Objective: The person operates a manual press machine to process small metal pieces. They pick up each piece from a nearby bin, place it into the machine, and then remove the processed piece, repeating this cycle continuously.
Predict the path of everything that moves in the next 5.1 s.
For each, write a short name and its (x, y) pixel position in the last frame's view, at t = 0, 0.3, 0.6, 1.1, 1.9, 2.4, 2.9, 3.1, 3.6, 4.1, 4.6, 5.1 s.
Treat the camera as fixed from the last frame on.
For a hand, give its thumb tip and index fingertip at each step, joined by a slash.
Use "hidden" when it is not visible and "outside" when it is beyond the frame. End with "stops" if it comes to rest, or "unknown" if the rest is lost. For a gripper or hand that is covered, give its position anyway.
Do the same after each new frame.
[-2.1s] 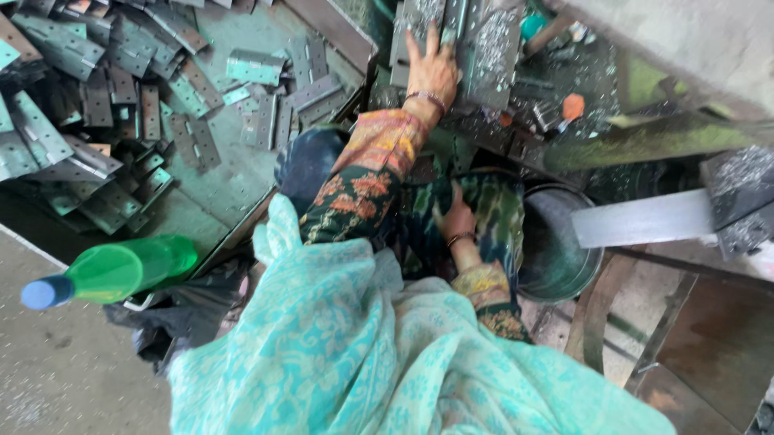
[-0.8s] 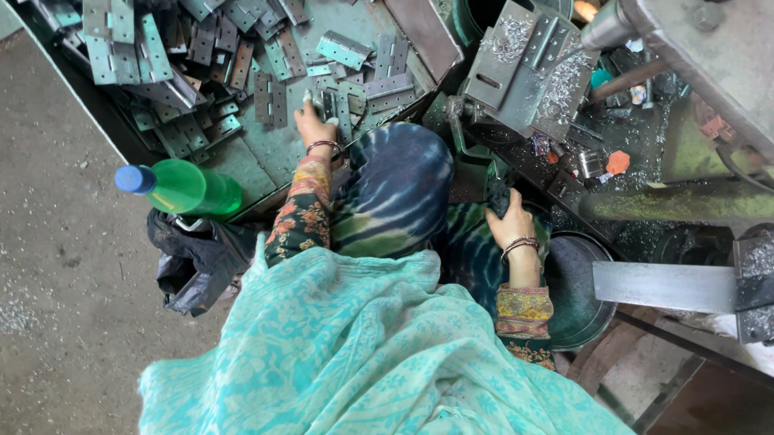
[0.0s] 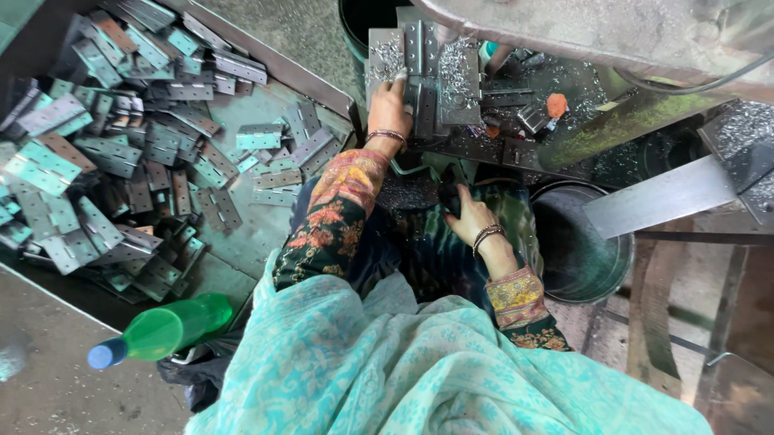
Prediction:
steel butt hinge: (420, 105) (415, 101) (407, 85) (407, 77) (409, 66) (406, 73) (410, 69) (410, 66) (410, 60) (411, 96) stops
press lever with black grip: (450, 196) (444, 197) (442, 210) (444, 207) (439, 220) (441, 206) (443, 208) (444, 210) (442, 212) (441, 194) stops
left hand: (407, 110)/(401, 78) (425, 139)/(411, 124) (412, 122)/(407, 112) (416, 116)/(411, 110) (416, 96)/(409, 89) (413, 108)/(407, 98) (413, 99)/(408, 89) (415, 98)/(409, 88) (412, 99)/(408, 87) (414, 139)/(410, 126) (412, 129)/(411, 117) (409, 131)/(412, 114)
right hand: (446, 218)/(461, 182) (440, 217)/(456, 183) (437, 225)/(452, 195) (442, 229)/(455, 198) (434, 229)/(449, 199) (439, 227)/(453, 196) (438, 226)/(451, 194) (439, 228)/(452, 197) (436, 226)/(451, 195) (440, 213)/(456, 181) stops

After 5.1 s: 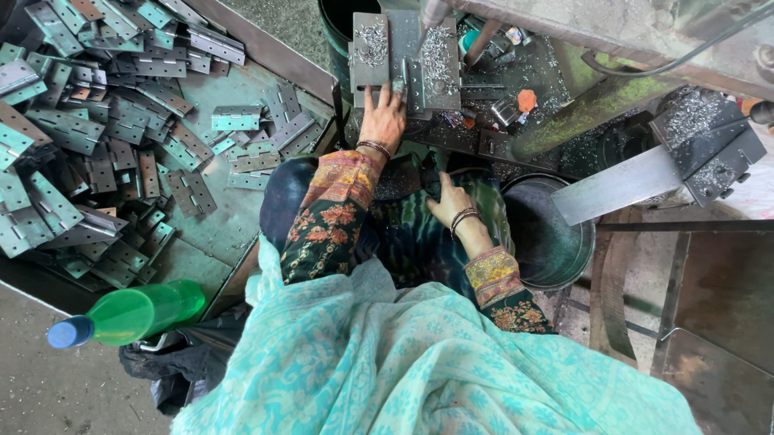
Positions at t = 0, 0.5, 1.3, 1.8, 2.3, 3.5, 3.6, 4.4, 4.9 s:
steel butt hinge: (405, 83) (404, 110) (403, 96) (395, 81) (397, 72) (400, 55) (398, 53) hidden hidden
press lever with black grip: (432, 182) (431, 185) (425, 192) (421, 196) (425, 195) (428, 205) (427, 196) (446, 182) hidden
left hand: (397, 118)/(400, 101) (404, 127)/(404, 115) (388, 111)/(382, 90) (397, 112)/(392, 105) (397, 102)/(393, 92) (402, 101)/(395, 94) (402, 93)/(395, 85) (435, 155)/(423, 149) (444, 185)/(437, 182)
right hand: (428, 201)/(444, 172) (426, 196)/(443, 169) (418, 134)/(414, 110) (417, 214)/(429, 182) (420, 214)/(434, 182) (420, 218)/(436, 187) (424, 217)/(438, 185) (437, 198)/(450, 167) (443, 203)/(432, 195)

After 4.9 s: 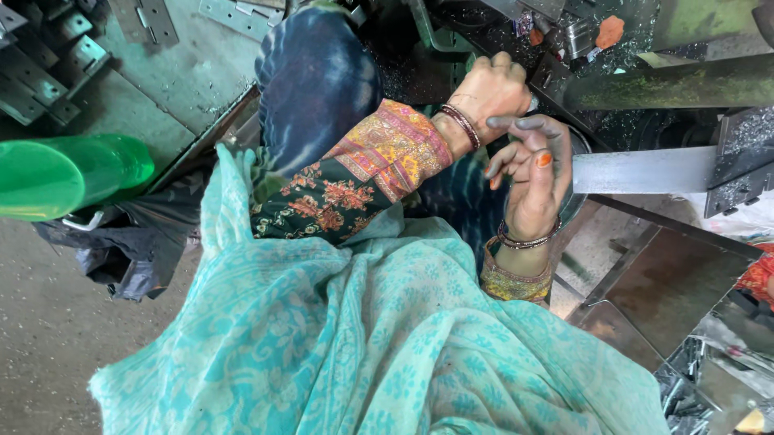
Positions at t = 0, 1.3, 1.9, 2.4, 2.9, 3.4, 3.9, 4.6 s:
left hand: (510, 108)/(503, 101) (511, 102)/(500, 97) (508, 105)/(498, 98) (509, 102)/(499, 100) (506, 105)/(496, 101) (506, 104)/(498, 97) (511, 96)/(499, 91) outside
right hand: (551, 150)/(526, 130) (535, 145)/(534, 129) (512, 156)/(507, 143) (506, 148)/(506, 140) (520, 139)/(524, 129) (521, 142)/(526, 134) (510, 146)/(510, 136) (476, 137)/(494, 102)

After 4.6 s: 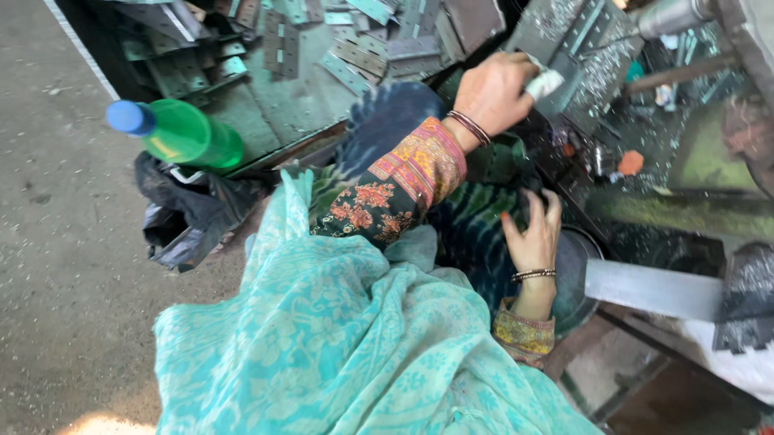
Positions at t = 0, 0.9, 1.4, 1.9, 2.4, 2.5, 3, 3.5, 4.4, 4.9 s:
steel butt hinge: (585, 30) (585, 30) (585, 30) (585, 30) (598, 20) (603, 16) (605, 21) (608, 2) hidden hidden
steel butt hinge: (348, 75) (342, 73) (503, 33) (567, 86) (573, 71) (578, 66) (583, 66) (589, 52) (597, 37) (587, 41)
press lever with black grip: (527, 196) (527, 196) (527, 196) (527, 196) (518, 179) (516, 178) (480, 199) (503, 184) (480, 200) (502, 186)
left hand: (537, 87)/(530, 79) (325, 63)/(309, 41) (464, 46)/(490, 32) (528, 126)/(545, 118) (532, 107)/(537, 96) (534, 107)/(534, 96) (533, 104)/(545, 89) (549, 91)/(552, 85) (550, 76)/(546, 72) (542, 89)/(541, 75)
right hand: (509, 212)/(530, 188) (498, 209)/(516, 187) (499, 213)/(518, 192) (503, 212)/(518, 197) (502, 201)/(538, 174) (500, 199)/(533, 175) (464, 210)/(496, 192) (489, 209)/(520, 183) (470, 211)/(503, 191) (488, 205)/(520, 183)

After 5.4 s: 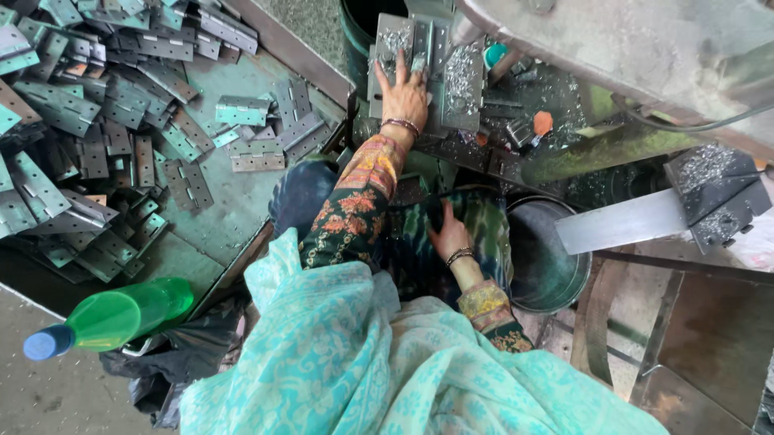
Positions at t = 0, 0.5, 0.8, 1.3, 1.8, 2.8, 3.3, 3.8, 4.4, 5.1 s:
steel butt hinge: (429, 51) (433, 52) (433, 50) (436, 83) (431, 113) (442, 120) (431, 101) (431, 85) (431, 81) (431, 63)
press lever with black grip: (434, 214) (435, 217) (430, 217) (448, 181) (447, 183) (449, 183) (450, 183) (434, 211) (431, 223) (433, 216)
left hand: (428, 96)/(425, 79) (424, 94)/(425, 75) (424, 90)/(424, 75) (428, 119)/(423, 107) (420, 145)/(419, 131) (413, 120)/(413, 96) (424, 132)/(419, 124) (426, 123)/(419, 114) (428, 113)/(422, 106) (423, 106)/(418, 101)
right hand: (430, 230)/(447, 198) (430, 232)/(448, 201) (424, 231)/(442, 202) (447, 206)/(461, 175) (444, 204)/(458, 175) (458, 149)/(452, 129) (448, 189)/(455, 165) (427, 232)/(444, 200) (426, 236)/(444, 205) (426, 230)/(443, 202)

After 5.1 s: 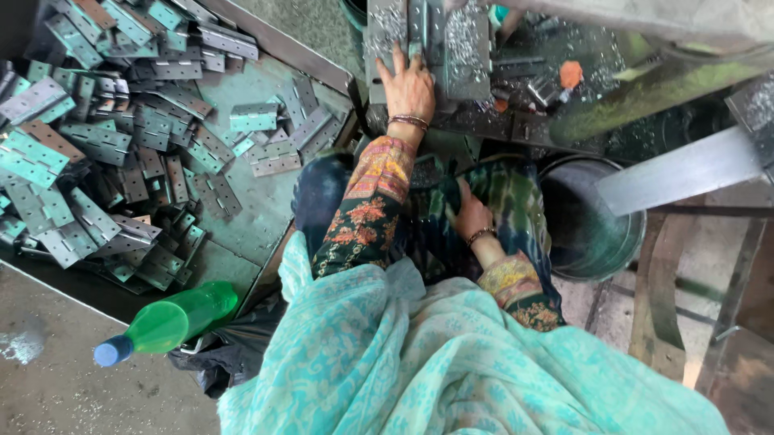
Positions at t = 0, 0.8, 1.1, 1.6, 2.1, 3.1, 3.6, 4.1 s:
steel butt hinge: (275, 158) (275, 158) (275, 158) (276, 173) (278, 205) (287, 200) (270, 194) (427, 80)
press lever with black grip: (450, 193) (448, 197) (461, 183) (456, 185) (452, 184) (456, 182) stops
left hand: (423, 82)/(419, 77) (428, 81)/(423, 70) (389, 91)/(380, 74) (289, 187)/(279, 173) (281, 211)/(251, 191) (270, 204)/(254, 181) (272, 189)/(242, 165) (421, 117)/(432, 89)
right hand: (445, 208)/(460, 178) (444, 213)/(461, 181) (456, 204)/(469, 168) (452, 201)/(463, 165) (449, 200)/(458, 165) (454, 200)/(464, 165) stops

